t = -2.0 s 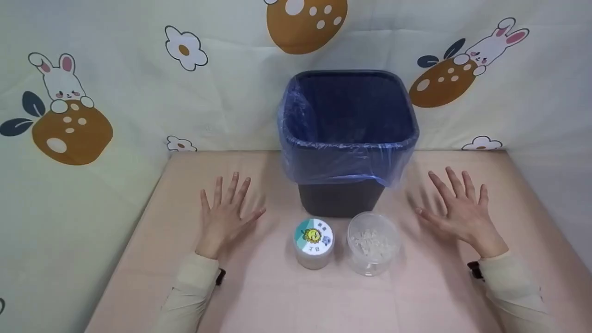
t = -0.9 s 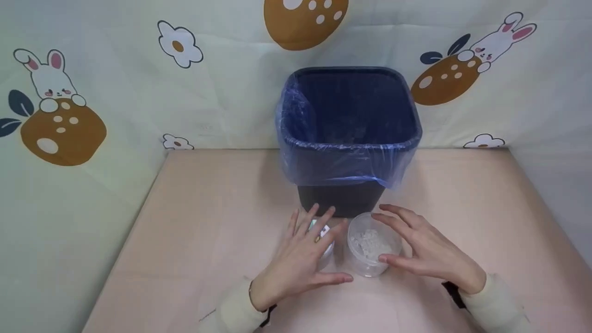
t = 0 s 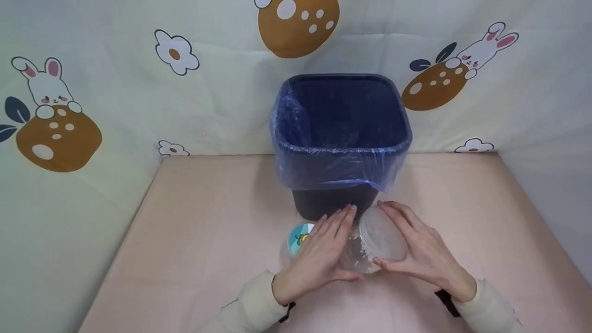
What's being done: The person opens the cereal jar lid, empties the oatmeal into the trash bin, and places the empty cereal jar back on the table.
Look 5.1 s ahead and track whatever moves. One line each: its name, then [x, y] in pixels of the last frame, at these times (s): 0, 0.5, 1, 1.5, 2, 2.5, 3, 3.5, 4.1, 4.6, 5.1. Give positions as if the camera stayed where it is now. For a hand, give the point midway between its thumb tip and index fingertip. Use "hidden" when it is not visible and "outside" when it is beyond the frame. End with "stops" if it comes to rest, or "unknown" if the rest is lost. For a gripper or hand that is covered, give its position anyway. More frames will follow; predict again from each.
clear plastic cereal jar: [366, 247] [366, 247] [361, 244] [350, 248] [350, 250] [352, 237] [344, 244] [324, 236] [288, 222] [274, 216] [272, 215]
clear round jar lid: [383, 235] [388, 240] [382, 241] [369, 243] [377, 248] [374, 238] [366, 245] [379, 241] [379, 250] [387, 242] [395, 239]
left hand: [356, 247] [363, 249] [361, 252] [351, 255] [352, 256] [349, 245] [344, 250] [314, 237] [278, 226] [265, 221] [264, 219]
right hand: [373, 235] [376, 240] [375, 234] [362, 243] [380, 256] [373, 225] [362, 248] [375, 253] [365, 255] [374, 248] [380, 236]

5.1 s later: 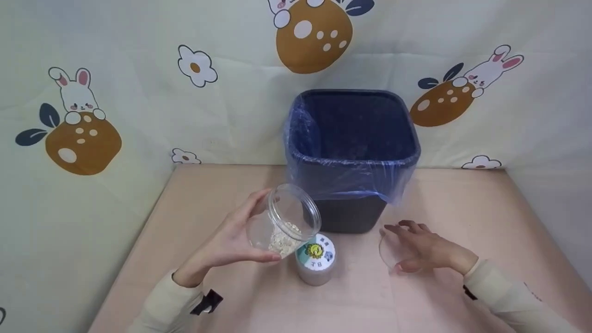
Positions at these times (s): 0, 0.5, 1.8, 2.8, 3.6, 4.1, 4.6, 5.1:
clear plastic cereal jar: [282, 223] [277, 228] [261, 233] [259, 216] [251, 136] [275, 101] [281, 98] [293, 97]
left hand: [275, 226] [270, 230] [255, 233] [252, 216] [245, 140] [269, 102] [278, 99] [287, 102]
right hand: [388, 249] [408, 196] [402, 127] stops

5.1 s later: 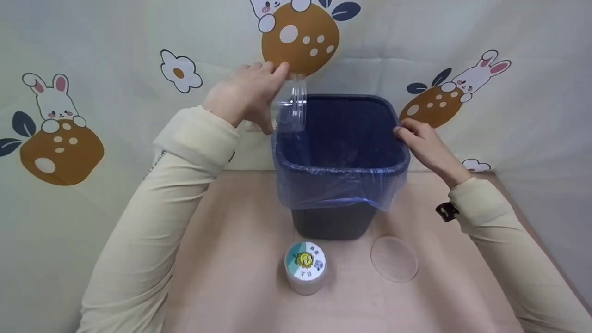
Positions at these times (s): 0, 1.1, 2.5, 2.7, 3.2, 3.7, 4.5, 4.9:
left hand: [273, 108] [275, 111] [266, 105] [262, 105] [265, 106] [269, 105] stops

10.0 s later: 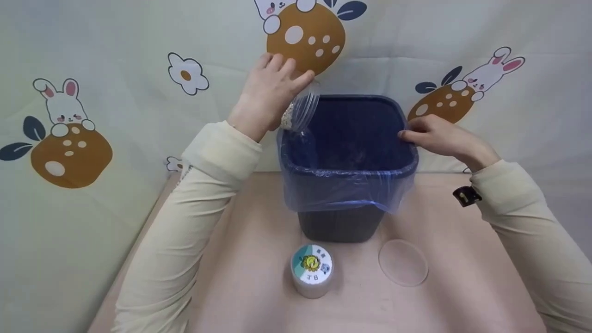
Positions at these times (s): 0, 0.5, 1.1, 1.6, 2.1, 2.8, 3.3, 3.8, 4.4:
clear plastic cereal jar: [294, 101] [295, 100] [293, 100] [295, 100] [293, 100] [308, 99] [306, 99] [303, 99] [301, 101]
left hand: [283, 101] [284, 99] [283, 101] [287, 100] [286, 99] [303, 92] [302, 86] [297, 93] [293, 102]

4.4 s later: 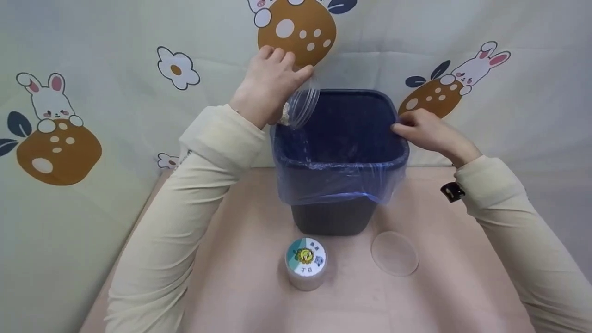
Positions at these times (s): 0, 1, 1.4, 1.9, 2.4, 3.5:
left hand: [285, 96] [290, 91] [291, 92] [298, 91] [295, 95] [307, 92]

